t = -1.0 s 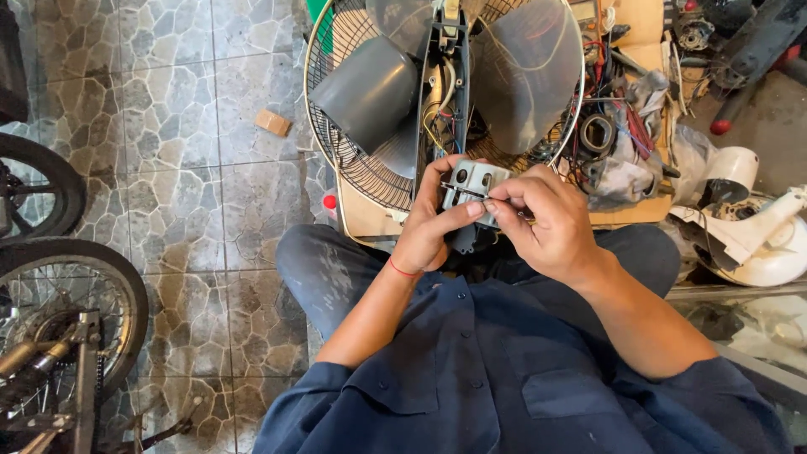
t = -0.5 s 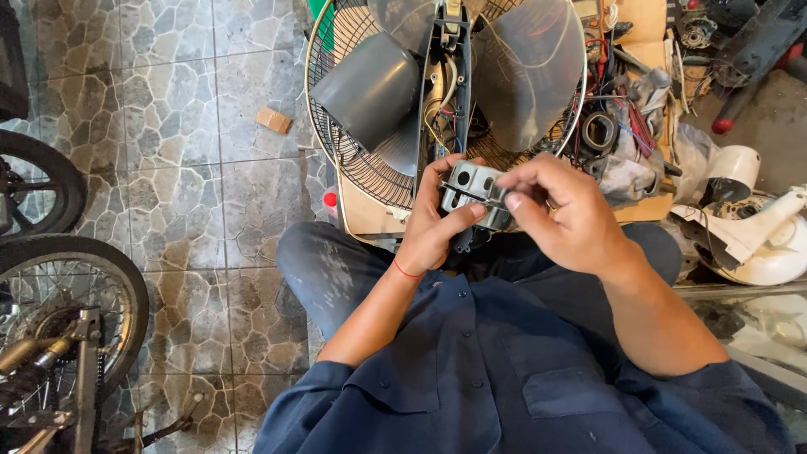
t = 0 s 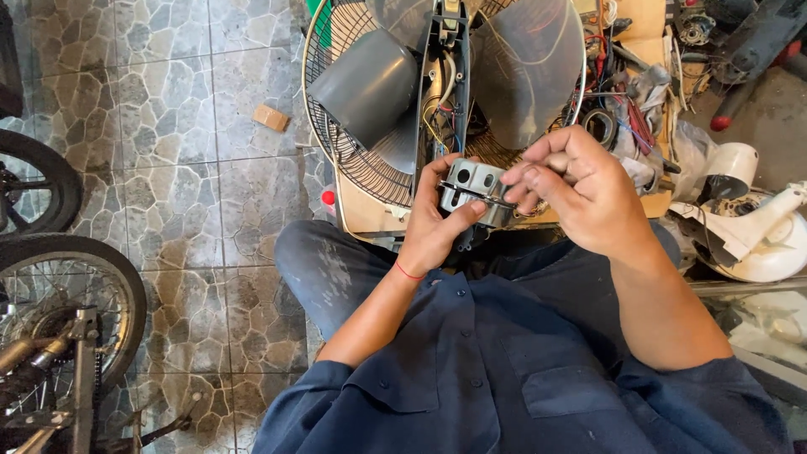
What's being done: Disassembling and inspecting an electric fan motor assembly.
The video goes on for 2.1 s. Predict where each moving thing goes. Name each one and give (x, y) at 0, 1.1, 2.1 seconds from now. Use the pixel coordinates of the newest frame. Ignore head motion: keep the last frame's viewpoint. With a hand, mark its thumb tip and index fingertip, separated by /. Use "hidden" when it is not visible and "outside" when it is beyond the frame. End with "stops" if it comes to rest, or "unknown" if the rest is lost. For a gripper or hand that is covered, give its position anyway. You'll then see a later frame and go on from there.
left hand: (482, 205)/(460, 157) (489, 210)/(449, 159) (481, 221)/(468, 175)
right hand: (533, 170)/(525, 156) (506, 180)/(503, 177) (515, 195)/(508, 192)

